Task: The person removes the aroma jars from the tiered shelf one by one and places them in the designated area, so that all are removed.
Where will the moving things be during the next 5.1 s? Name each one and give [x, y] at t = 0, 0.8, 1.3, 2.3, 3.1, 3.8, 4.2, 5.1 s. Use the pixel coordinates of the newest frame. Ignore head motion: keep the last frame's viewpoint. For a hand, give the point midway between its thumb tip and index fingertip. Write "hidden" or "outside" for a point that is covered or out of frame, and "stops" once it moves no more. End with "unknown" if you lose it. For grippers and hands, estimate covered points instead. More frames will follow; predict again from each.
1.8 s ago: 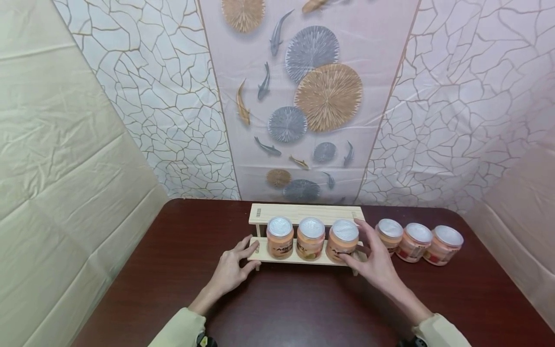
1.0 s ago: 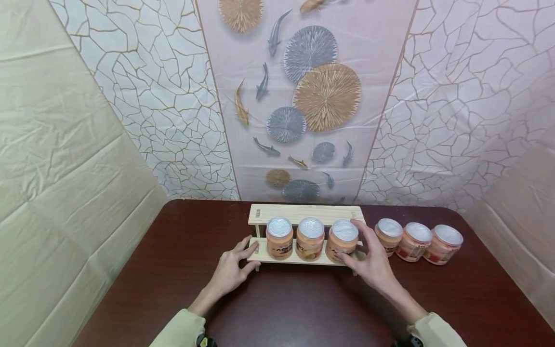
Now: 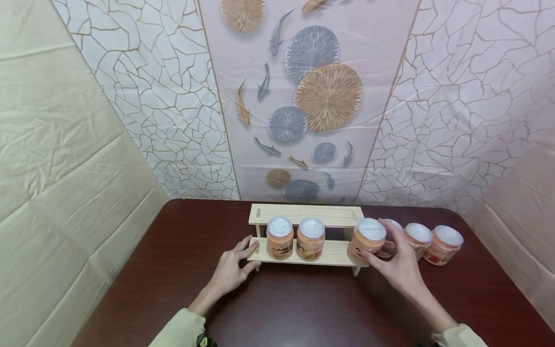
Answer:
orange aroma jar with white lid: [367, 241] [386, 245] [392, 251] [395, 260] stops
right hand: [374, 236] [393, 240] [401, 246] [403, 256] [404, 257] [371, 243] [331, 243] [320, 236]

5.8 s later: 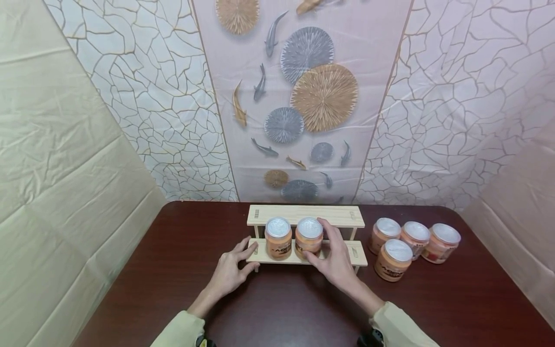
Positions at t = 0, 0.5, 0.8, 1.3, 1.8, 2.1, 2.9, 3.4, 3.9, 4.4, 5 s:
orange aroma jar with white lid: [309, 238] [310, 238] [314, 239] [324, 237] [344, 233] [357, 231] [394, 229] [417, 230] [436, 236] [440, 244] [436, 254]
right hand: [315, 235] [317, 235] [321, 234] [331, 233] [350, 229] [363, 227] [402, 226] [423, 228] [443, 233] [448, 240] [444, 251]

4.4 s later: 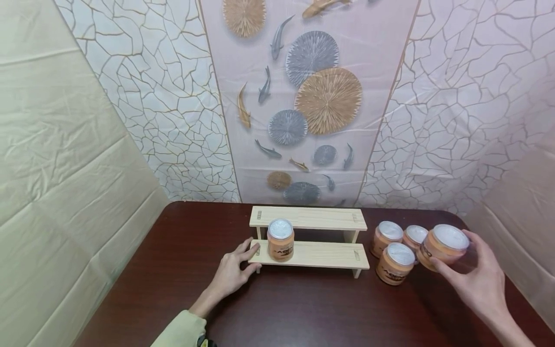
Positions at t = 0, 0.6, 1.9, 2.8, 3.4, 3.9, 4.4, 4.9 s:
orange aroma jar with white lid: [443, 248] [439, 258] [427, 268] stops
right hand: [451, 244] [447, 255] [433, 264] [435, 250] [331, 239] [301, 240] [289, 236] [286, 235]

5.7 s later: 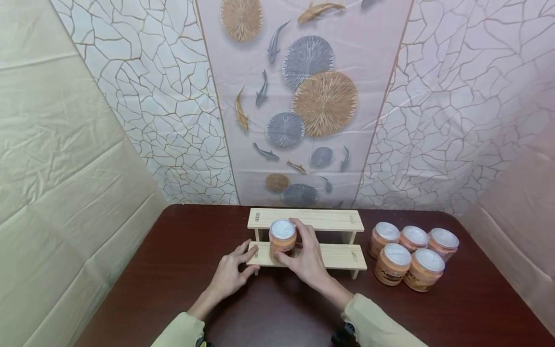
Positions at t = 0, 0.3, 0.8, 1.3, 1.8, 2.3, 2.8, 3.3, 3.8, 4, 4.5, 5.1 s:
orange aroma jar with white lid: [283, 240] [287, 238] [301, 236] [318, 233] [343, 223] [374, 214] [411, 216] [442, 222] [460, 232] [467, 236] [475, 250] [472, 262]
right hand: [288, 235] [291, 233] [304, 233] [322, 229] [347, 219] [379, 209] [416, 211] [443, 217] [465, 225] [469, 228] [478, 244] [476, 258]

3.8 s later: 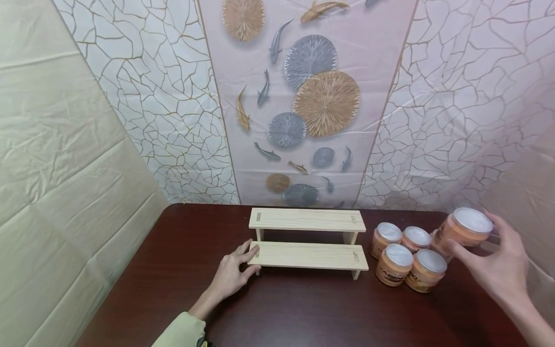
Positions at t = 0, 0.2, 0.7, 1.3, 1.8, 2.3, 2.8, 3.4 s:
orange aroma jar with white lid: [463, 233] [470, 238] [478, 252] [475, 263] [471, 268] [463, 272] [460, 274] [459, 276]
right hand: [468, 227] [472, 229] [481, 246] [479, 260] [476, 264] [472, 267] [470, 270] [466, 272]

